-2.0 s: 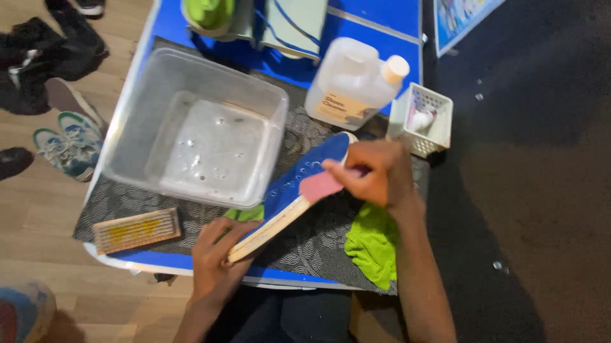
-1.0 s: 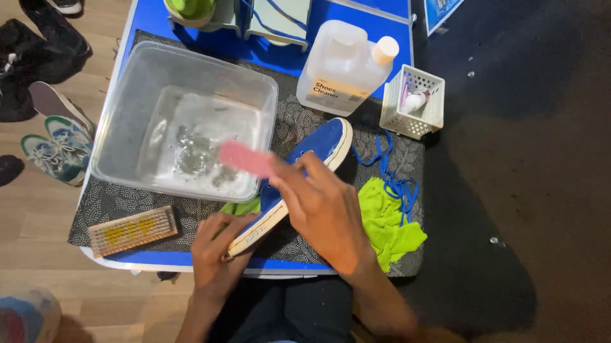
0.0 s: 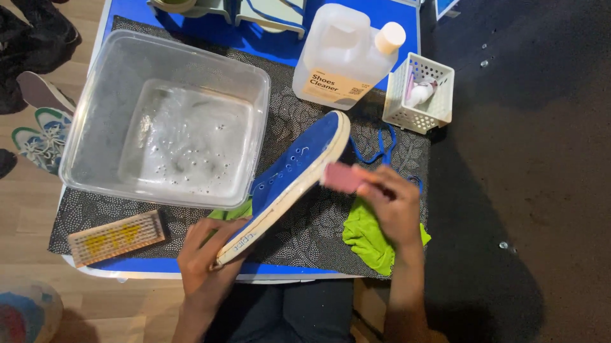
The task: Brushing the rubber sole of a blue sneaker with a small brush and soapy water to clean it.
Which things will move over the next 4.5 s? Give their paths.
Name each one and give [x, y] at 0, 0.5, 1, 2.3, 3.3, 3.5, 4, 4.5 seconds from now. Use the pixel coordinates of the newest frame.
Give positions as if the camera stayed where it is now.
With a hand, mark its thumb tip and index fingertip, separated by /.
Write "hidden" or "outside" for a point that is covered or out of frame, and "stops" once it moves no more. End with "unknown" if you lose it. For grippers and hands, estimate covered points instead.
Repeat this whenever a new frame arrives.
small pink brush: [355, 182] [380, 146] [369, 157] [376, 139] [375, 128] [374, 127] [378, 140] [364, 180]
right hand: [360, 188]/[357, 169] [381, 154]/[386, 140] [371, 168]/[371, 155] [381, 145]/[381, 131] [382, 136]/[379, 121] [382, 131]/[375, 119] [385, 146]/[380, 135] [370, 189]/[372, 170]

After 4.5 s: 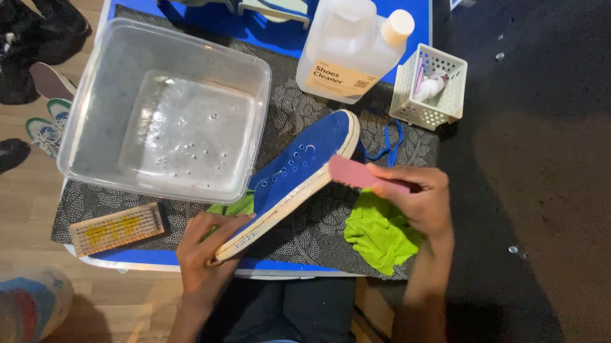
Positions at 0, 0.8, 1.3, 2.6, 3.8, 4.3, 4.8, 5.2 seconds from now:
small pink brush: [368, 178] [381, 153] [383, 161] [366, 184] [368, 163] [349, 182] [364, 186] [374, 176]
right hand: [373, 187]/[376, 168] [381, 162]/[389, 146] [388, 167]/[389, 152] [365, 194]/[376, 175] [369, 175]/[374, 158] [351, 193]/[358, 179] [366, 197]/[373, 197] [374, 189]/[381, 174]

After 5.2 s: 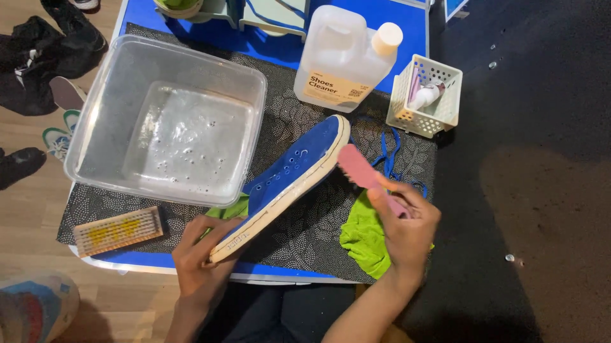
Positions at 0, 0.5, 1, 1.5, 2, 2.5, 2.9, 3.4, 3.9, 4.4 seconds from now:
blue sneaker: [282, 186] [282, 186] [282, 186] [282, 185] [283, 189] [285, 188] [285, 189] [286, 189] [286, 186] [301, 179]
small pink brush: [370, 179] [357, 181] [367, 172] [374, 166] [374, 165] [376, 176] [373, 179] [377, 184] [357, 191] [331, 213]
left hand: [246, 239]/[240, 218] [244, 239]/[241, 221] [243, 237]/[243, 221] [244, 237]/[241, 220] [248, 240]/[245, 222] [244, 240]/[245, 222] [243, 242]/[245, 223] [246, 240]/[244, 222] [250, 237]/[246, 218] [266, 235]/[267, 213]
right hand: [371, 192]/[378, 177] [358, 190]/[362, 182] [368, 182]/[375, 172] [375, 175]/[385, 164] [373, 176]/[383, 164] [375, 189]/[382, 174] [375, 190]/[382, 179] [380, 194]/[383, 188] [360, 203]/[365, 194] [336, 226]/[339, 211]

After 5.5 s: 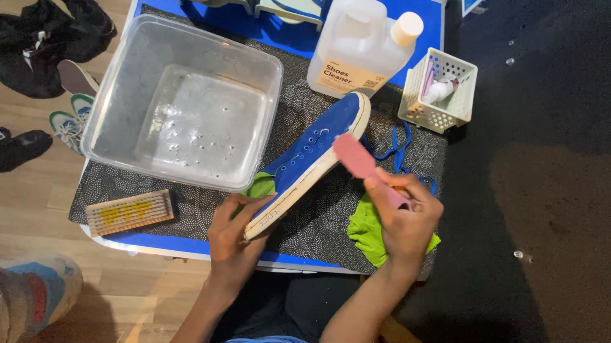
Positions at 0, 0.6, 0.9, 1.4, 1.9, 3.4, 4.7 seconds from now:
small pink brush: [368, 170] [356, 185] [352, 186] [348, 187] [354, 181] [319, 215] [307, 235]
right hand: [367, 182]/[376, 175] [358, 195]/[363, 185] [355, 197]/[362, 184] [353, 197]/[358, 183] [371, 222]/[370, 197] [323, 226]/[333, 214] [303, 240]/[311, 220]

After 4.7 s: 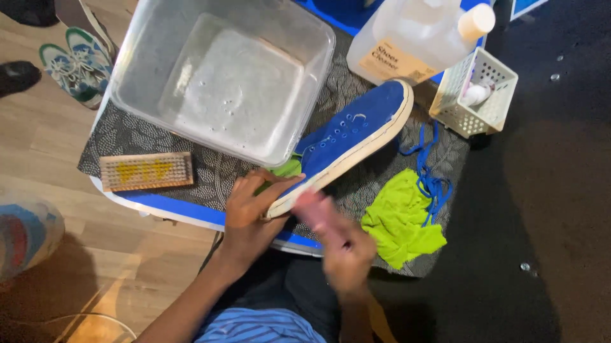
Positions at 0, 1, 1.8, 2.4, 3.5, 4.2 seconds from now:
small pink brush: [325, 222] [295, 235] [345, 205] [332, 203] [346, 205] [327, 222]
right hand: [319, 226]/[330, 207] [292, 240]/[301, 220] [340, 210]/[355, 193] [330, 212]/[335, 196] [339, 211]/[354, 189] [324, 231]/[328, 205]

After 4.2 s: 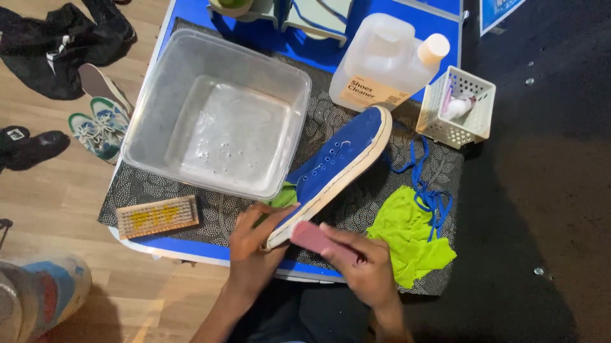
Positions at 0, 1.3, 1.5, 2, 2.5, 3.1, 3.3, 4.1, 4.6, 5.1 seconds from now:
small pink brush: [326, 245] [322, 237] [345, 220] [336, 221] [387, 184] [354, 214] [362, 197] [309, 236] [338, 208] [344, 217]
left hand: [296, 231]/[295, 206] [293, 231]/[292, 208] [293, 230]/[293, 206] [292, 230]/[292, 205] [295, 228]/[292, 205] [270, 248]/[289, 209] [285, 241]/[288, 207] [274, 237]/[285, 208] [286, 234]/[284, 215] [286, 233]/[283, 215]
right hand: [323, 254]/[324, 228] [317, 245]/[323, 221] [342, 227]/[349, 206] [339, 229]/[335, 209] [379, 190]/[389, 183] [357, 224]/[356, 218] [372, 204]/[372, 187] [320, 236]/[311, 226] [344, 214]/[339, 207] [348, 221]/[343, 214]

